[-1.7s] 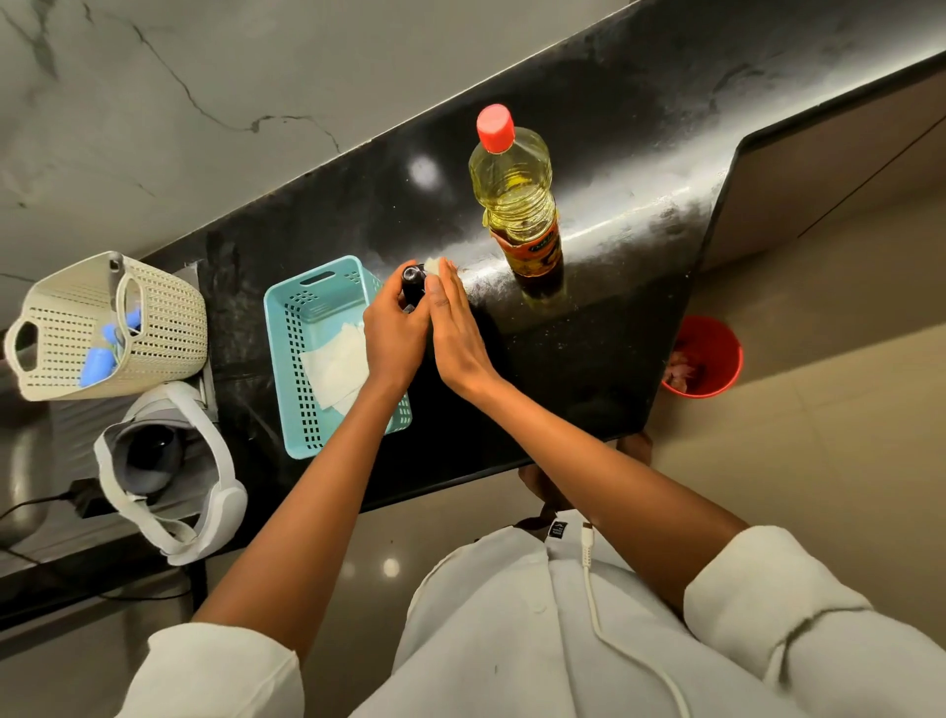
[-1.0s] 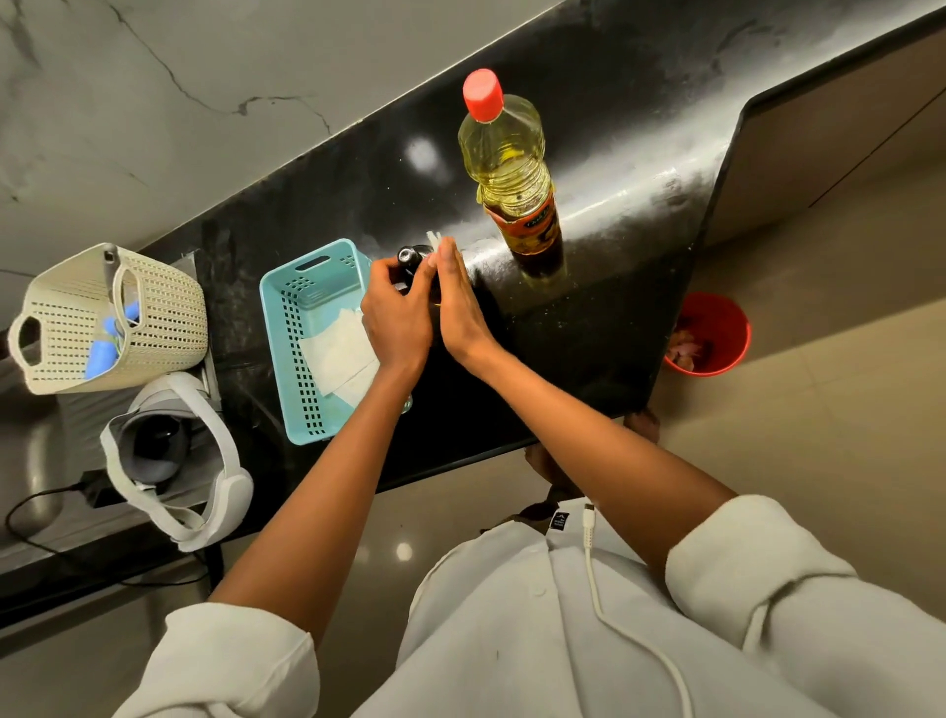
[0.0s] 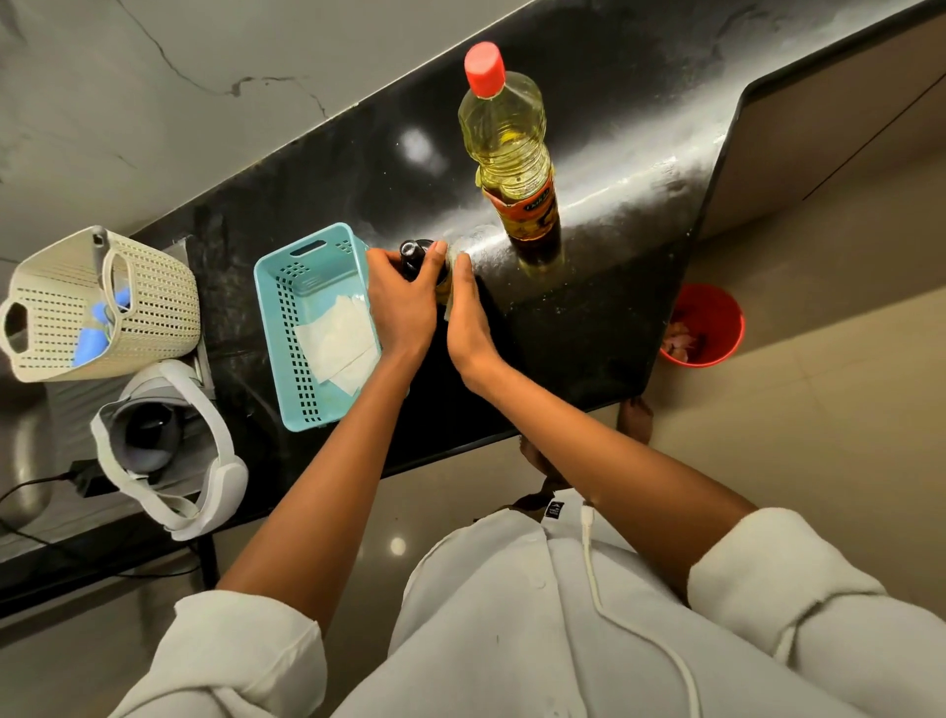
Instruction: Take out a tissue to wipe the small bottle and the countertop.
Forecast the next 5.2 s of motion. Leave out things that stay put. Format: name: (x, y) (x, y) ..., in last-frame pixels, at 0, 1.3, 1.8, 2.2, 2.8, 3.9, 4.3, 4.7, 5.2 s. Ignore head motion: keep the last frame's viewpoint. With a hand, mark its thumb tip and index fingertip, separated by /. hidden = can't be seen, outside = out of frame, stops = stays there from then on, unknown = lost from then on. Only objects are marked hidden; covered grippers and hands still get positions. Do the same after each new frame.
white folded tissue: (454, 253) (579, 247) (550, 282) (522, 341) (468, 349) (503, 260) (499, 252) (495, 327) (459, 347)
small black-capped bottle: (423, 264) (416, 273) (391, 269) (367, 267) (366, 282) (344, 263) (365, 275) (364, 284) (383, 276)
left hand: (435, 244)/(409, 264) (461, 287)/(412, 260) (437, 272)/(400, 251) (419, 269)/(382, 249) (417, 284)/(376, 261) (393, 268)/(351, 248) (416, 280)/(379, 264) (415, 289)/(375, 265) (430, 282)/(391, 260)
right hand: (448, 250)/(446, 256) (590, 262)/(588, 256) (490, 315)/(537, 263) (482, 393)/(501, 330) (443, 410)/(446, 350) (450, 316)/(478, 261) (434, 301)/(454, 245) (465, 381)/(468, 322) (431, 419)/(427, 361)

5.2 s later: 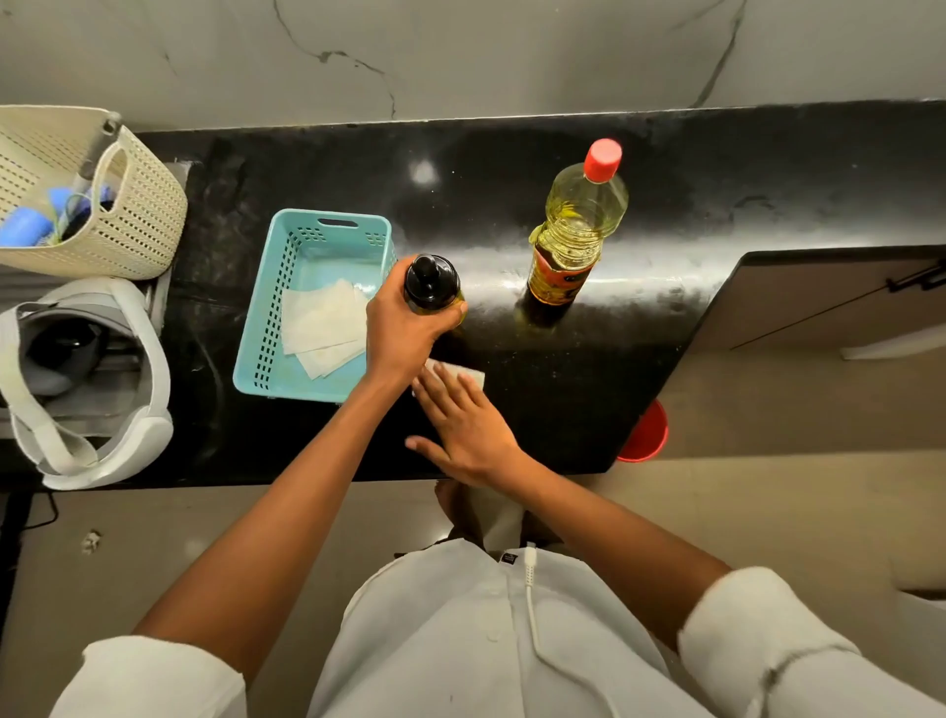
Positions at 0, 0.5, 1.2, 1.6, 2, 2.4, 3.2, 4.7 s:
white folded tissue: (458, 376) (643, 357) (612, 364) (495, 379) (628, 329) (543, 394) (583, 388) (687, 414)
small black-capped bottle: (435, 289) (442, 301) (448, 305) (453, 311) (458, 311) (468, 303) (470, 312) (470, 312)
left hand: (465, 309)/(435, 275) (472, 320)/(444, 285) (479, 326)/(448, 293) (484, 332)/(454, 301) (488, 332)/(456, 296) (499, 325)/(471, 294) (583, 393)/(574, 374) (692, 403)/(691, 400)
right hand: (410, 437)/(421, 379) (567, 349)/(619, 330) (542, 389)/(581, 346) (446, 435)/(463, 377) (563, 354)/(596, 312) (500, 432)/(517, 381) (590, 380)/(592, 371) (696, 423)/(706, 405)

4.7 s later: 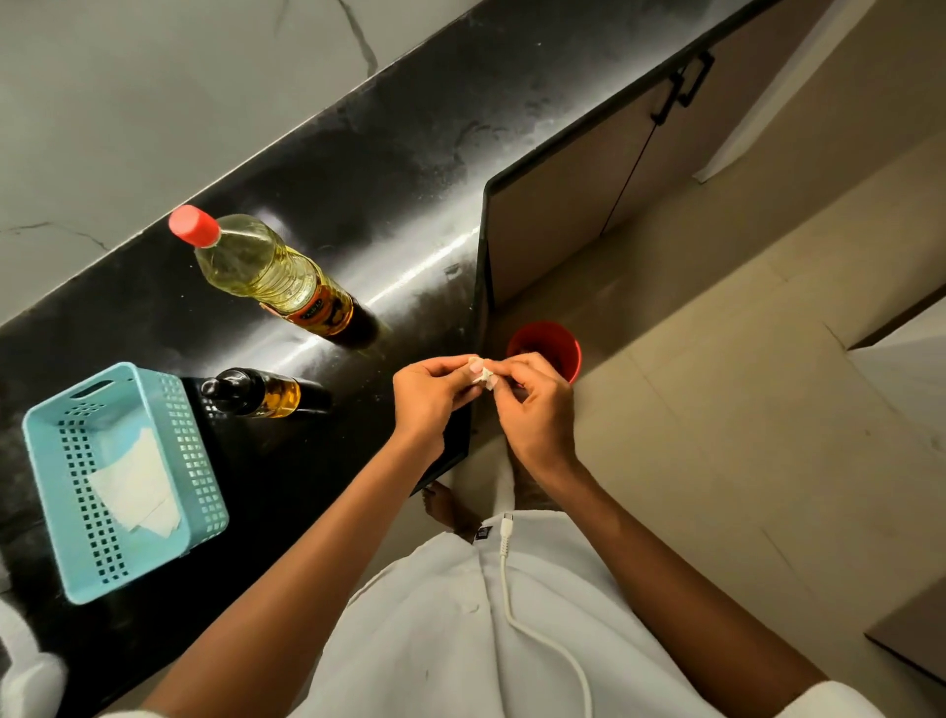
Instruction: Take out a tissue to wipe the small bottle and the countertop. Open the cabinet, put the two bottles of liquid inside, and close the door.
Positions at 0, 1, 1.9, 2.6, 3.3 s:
white folded tissue: (483, 375) (529, 342) hidden hidden hidden
left hand: (479, 364)/(481, 359) (503, 347)/(509, 346) (307, 429)/(284, 438) (303, 414)/(229, 397) unknown
right hand: (490, 380)/(490, 359) (574, 357)/(569, 351) (338, 356)/(347, 336) (248, 309)/(252, 272) unknown

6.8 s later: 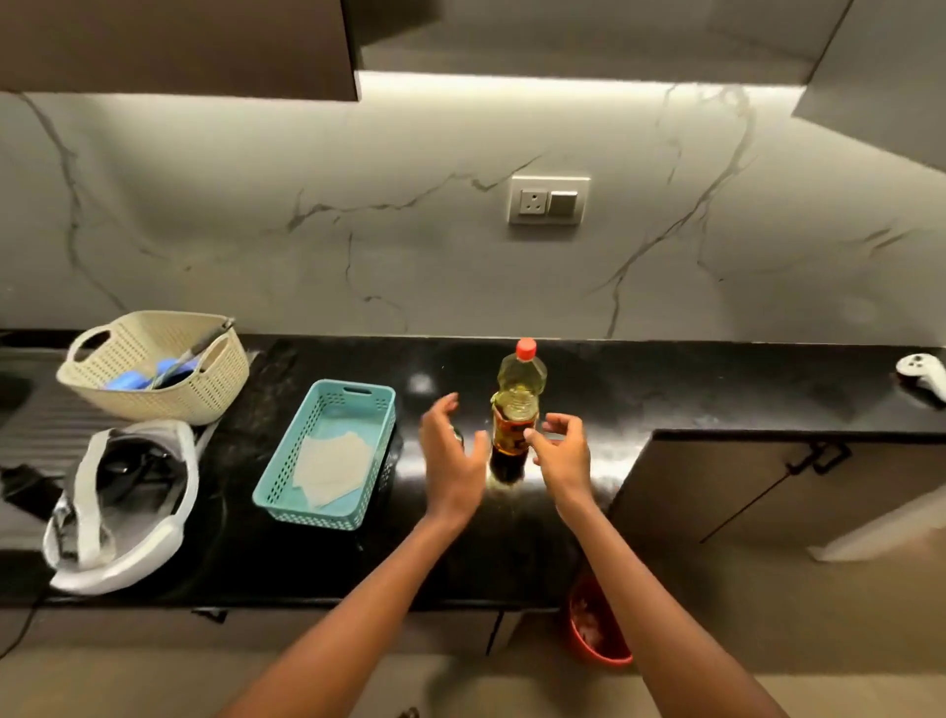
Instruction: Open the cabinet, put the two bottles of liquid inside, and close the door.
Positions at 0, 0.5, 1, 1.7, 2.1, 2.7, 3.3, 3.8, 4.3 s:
small black-capped bottle: (457, 441) (448, 453) (447, 454) (468, 424) (529, 244) outside outside outside outside
large red-capped oil bottle: (517, 403) (516, 401) (514, 392) (537, 392) (695, 210) outside outside outside outside
left hand: (472, 444)/(446, 409) (472, 481)/(443, 443) (469, 475)/(446, 448) (491, 459)/(476, 425) (579, 294)/(522, 219) outside outside outside outside
right hand: (539, 440)/(565, 433) (486, 424)/(530, 397) (489, 404)/(526, 395) (500, 412)/(538, 394) (611, 250)/(665, 237) outside outside outside outside

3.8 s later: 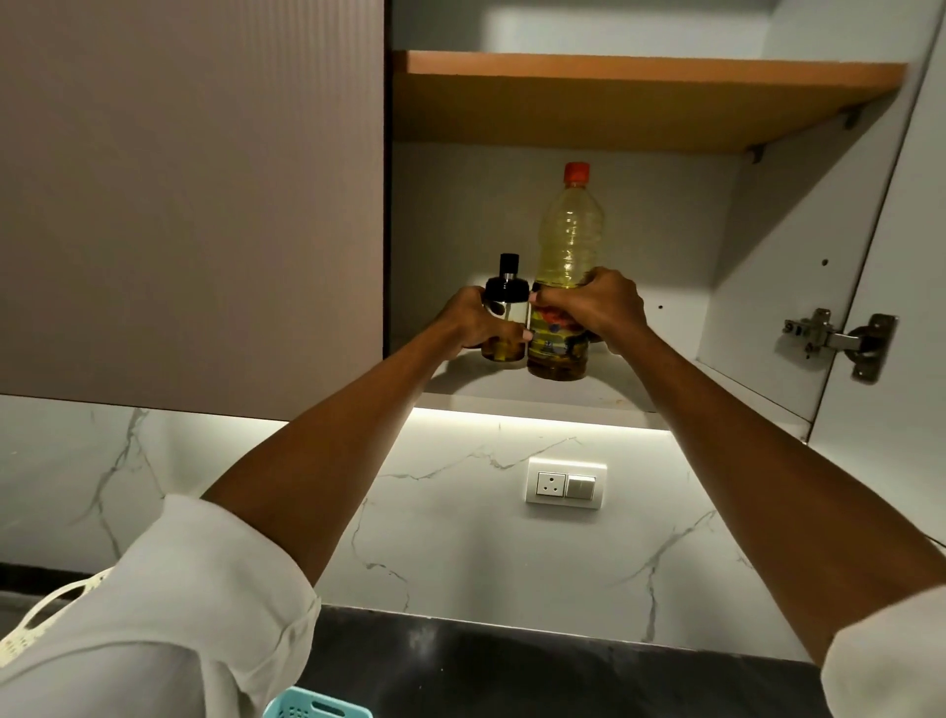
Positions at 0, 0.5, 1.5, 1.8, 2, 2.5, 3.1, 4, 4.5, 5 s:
brown cabinet door: (902, 281) (902, 281) (902, 281) (902, 281) (902, 281) (902, 281) (902, 281) outside outside outside
left hand: (530, 334)/(507, 314) (521, 340)/(498, 326) (533, 332)/(498, 324) (536, 332)/(495, 323) (535, 335)/(495, 328) (535, 336)/(496, 322) (616, 379)/(591, 343) outside unknown
right hand: (531, 289)/(567, 286) (528, 322)/(560, 304) (539, 327)/(578, 320) (540, 325)/(580, 317) (542, 324)/(582, 317) (542, 324)/(578, 318) (638, 383)/(668, 371) outside outside outside

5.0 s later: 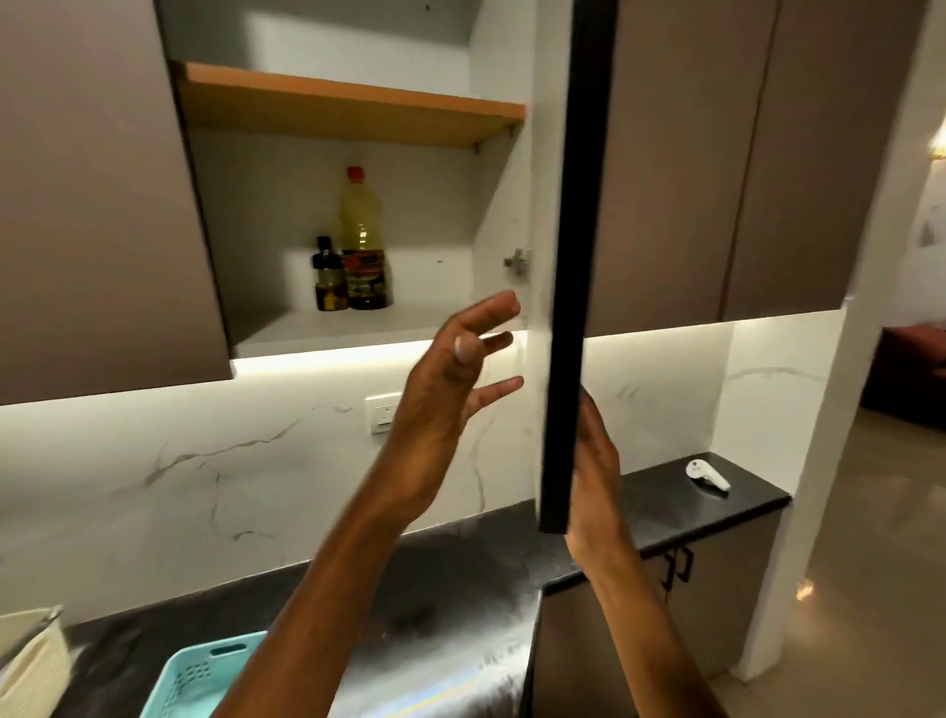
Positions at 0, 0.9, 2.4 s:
brown cabinet door: (569, 252) (332, 219) (355, 204)
left hand: (477, 337)/(494, 296) (251, 299)/(204, 271) (287, 354)/(255, 289)
right hand: (542, 411)/(540, 371) (314, 364)/(360, 301) (320, 353)/(343, 284)

